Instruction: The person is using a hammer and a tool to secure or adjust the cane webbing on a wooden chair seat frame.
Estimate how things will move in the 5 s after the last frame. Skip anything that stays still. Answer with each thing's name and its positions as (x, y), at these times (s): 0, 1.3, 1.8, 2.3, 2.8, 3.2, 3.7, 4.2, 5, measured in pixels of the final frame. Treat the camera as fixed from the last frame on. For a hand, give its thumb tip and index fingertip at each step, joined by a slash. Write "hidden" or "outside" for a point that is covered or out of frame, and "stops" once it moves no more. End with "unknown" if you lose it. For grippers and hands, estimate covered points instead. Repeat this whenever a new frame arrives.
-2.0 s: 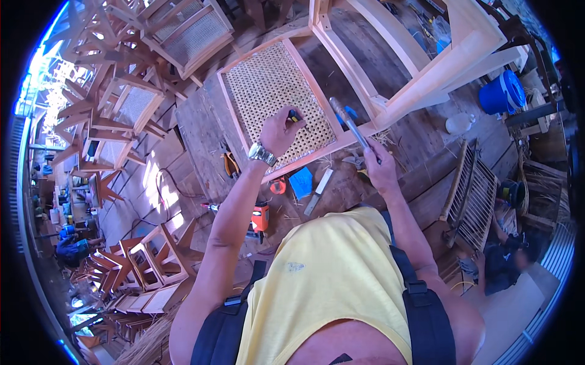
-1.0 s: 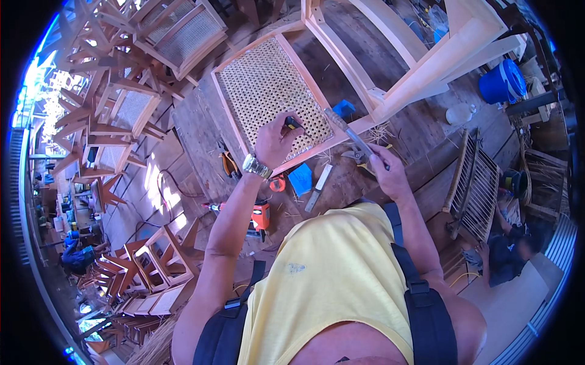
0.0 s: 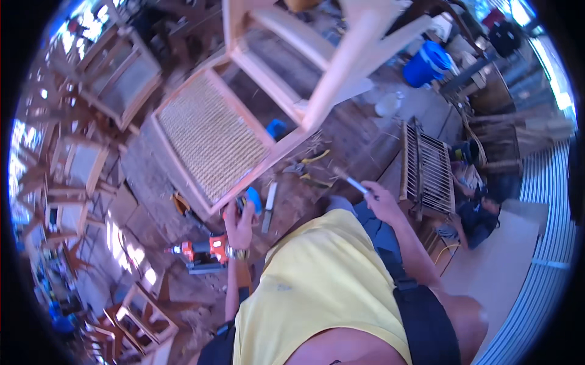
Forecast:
black and yellow screwdriver: (240, 204) (325, 184) (325, 175) (325, 160) (327, 162) (327, 163) (328, 147) (348, 152) (366, 183)
metal-handled hammer: (355, 183) (376, 152) (346, 126) (345, 129) (359, 126) (356, 124) (365, 122) (365, 136) (357, 143)
left hand: (249, 203)/(248, 196) (333, 175)/(330, 182) (330, 167)/(332, 172) (332, 155)/(332, 158) (335, 155)/(329, 161) (333, 158)/(325, 163) (335, 140)/(331, 145) (354, 143)/(350, 145) (372, 180)/(365, 178)
right hand: (369, 191)/(365, 183) (385, 160)/(380, 152) (357, 135)/(354, 133) (354, 139)/(355, 141) (370, 133)/(365, 125) (371, 132)/(364, 123) (376, 132)/(367, 123) (378, 147)/(367, 137) (370, 150)/(363, 144)

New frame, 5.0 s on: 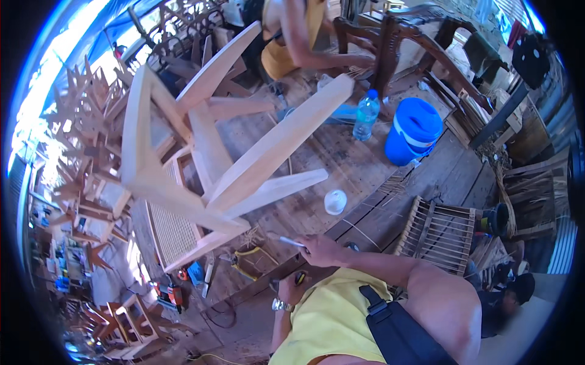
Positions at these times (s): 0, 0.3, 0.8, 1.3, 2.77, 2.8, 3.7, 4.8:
black and yellow screwdriver: (300, 278) (276, 276) (232, 268) (161, 243) (167, 230) (167, 230) (167, 223) (167, 230)
metal-handled hammer: (288, 241) (299, 232) (296, 240) (303, 254) (219, 252) (219, 252) (208, 236) (209, 237)
left hand: (307, 277)/(303, 273) (280, 280)/(277, 271) (233, 274)/(236, 268) (156, 239)/(158, 235) (169, 231)/(164, 226) (169, 231)/(165, 226) (172, 222)/(168, 219) (172, 233)/(167, 227)
right hand: (301, 250)/(297, 241) (308, 236)/(311, 235) (302, 246)/(305, 242) (308, 273)/(310, 264) (225, 282)/(229, 270) (224, 281)/(229, 268) (214, 255)/(217, 244) (214, 258)/(216, 247)

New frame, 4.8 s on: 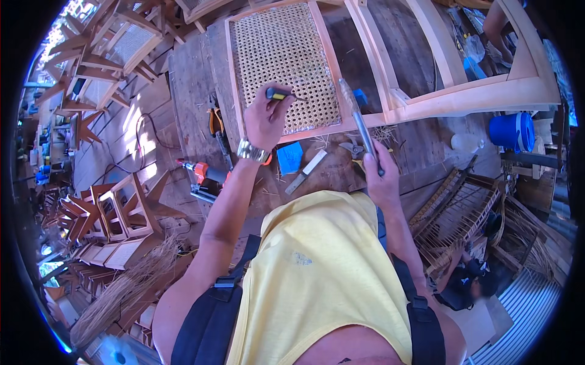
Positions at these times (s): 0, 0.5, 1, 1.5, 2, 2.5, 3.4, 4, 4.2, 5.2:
black and yellow screwdriver: (282, 95) (293, 109) (278, 92) (292, 111) (275, 99) (289, 86) (275, 68) (277, 57) (276, 56) (277, 47)
metal-handled hammer: (361, 126) (331, 153) (346, 135) (355, 151) (354, 133) (343, 117) (320, 105) (313, 110) (311, 106) (320, 72)
left hand: (292, 100)/(287, 89) (299, 113)/(293, 102) (286, 95)/(279, 87) (299, 114)/(293, 104) (286, 101)/(279, 92) (296, 89)/(291, 80) (282, 72)/(276, 62) (285, 59)/(279, 49) (284, 59)/(279, 49) (285, 47)/(279, 39)
right hand: (365, 157)/(366, 142) (341, 178)/(339, 162) (355, 161)/(353, 147) (365, 178)/(362, 164) (363, 162)/(363, 147) (354, 143)/(353, 128) (333, 131)/(330, 119) (329, 123)/(325, 111) (325, 122)/(321, 109) (339, 91)/(338, 82)

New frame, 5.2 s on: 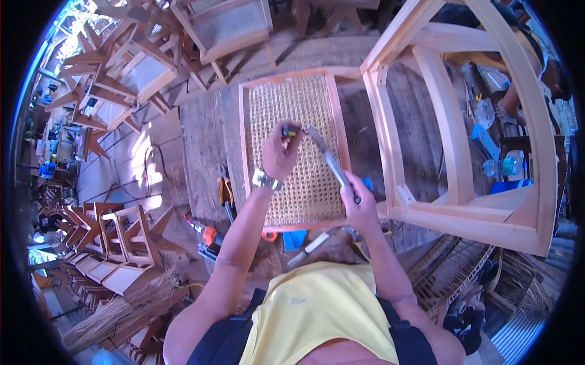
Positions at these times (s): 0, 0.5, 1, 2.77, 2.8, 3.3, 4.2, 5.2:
black and yellow screwdriver: (292, 131) (289, 135) (284, 97) (259, 200) (261, 206) (291, 260) (268, 204) (305, 153)
metal-handled hammer: (332, 163) (324, 174) (313, 147) (322, 167) (322, 175) (394, 274) (409, 261) (373, 201)
left hand: (299, 132)/(295, 122) (296, 134)/(290, 124) (292, 99)/(286, 92) (266, 200)/(263, 196) (268, 206)/(264, 200) (301, 258)/(298, 258) (277, 211)/(276, 203) (316, 161)/(313, 154)
right hand: (347, 187)/(347, 174) (336, 197)/(334, 182) (324, 164)/(323, 151) (353, 184)/(347, 178) (352, 188)/(347, 182) (409, 281)/(407, 272) (413, 275)/(412, 271) (380, 229)/(379, 216)

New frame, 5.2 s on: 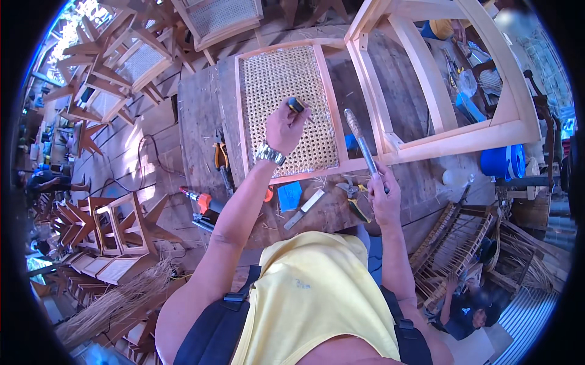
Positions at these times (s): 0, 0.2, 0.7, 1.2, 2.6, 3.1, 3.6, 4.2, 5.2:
black and yellow screwdriver: (296, 107) (299, 115) (304, 119) (308, 123) (311, 141) (309, 144) (276, 144) (305, 128) (305, 117)
metal-handled hammer: (364, 149) (359, 147) (352, 146) (356, 150) (359, 169) (354, 180) (379, 168) (359, 149) (350, 144)
left hand: (307, 113)/(303, 108) (309, 119)/(305, 112) (311, 124)/(307, 118) (315, 130)/(311, 125) (316, 149)/(316, 142) (315, 153)/(316, 145) (287, 146)/(284, 138) (309, 133)/(307, 124) (309, 121)/(307, 114)
right hand: (373, 175)/(371, 164) (370, 171)/(367, 159) (361, 171)/(361, 159) (362, 174)/(359, 164) (367, 194)/(366, 183) (368, 201)/(364, 188) (386, 195)/(384, 183) (366, 173)/(363, 161) (359, 169)/(358, 157)

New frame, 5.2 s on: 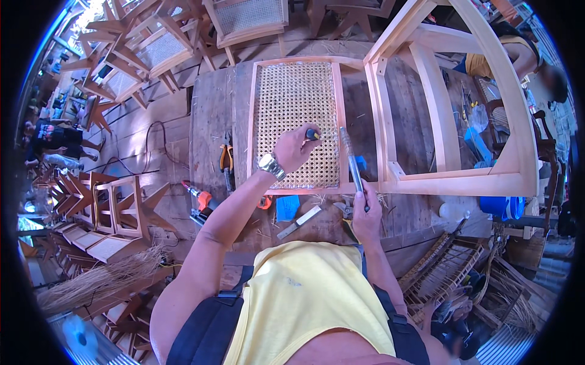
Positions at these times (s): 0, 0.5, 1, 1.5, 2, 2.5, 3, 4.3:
black and yellow screwdriver: (314, 135) (306, 131) (302, 139) (295, 139) (286, 116) (299, 94) (295, 90) (292, 72)
metal-handled hammer: (354, 168) (340, 165) (322, 194) (343, 188) (362, 159) (343, 147) (318, 141) (325, 115)
left hand: (318, 140)/(317, 132) (308, 136)/(307, 127) (306, 143)/(306, 133) (301, 144)/(299, 134) (293, 120)/(290, 111) (304, 100)/(301, 94) (306, 95)/(301, 90) (301, 74)/(298, 71)
right hand: (358, 193)/(359, 182) (351, 189)/(352, 176) (336, 210)/(335, 196) (348, 212)/(348, 199) (363, 184)/(366, 172) (349, 166)/(350, 155) (328, 154)/(327, 142) (336, 131)/(336, 122)

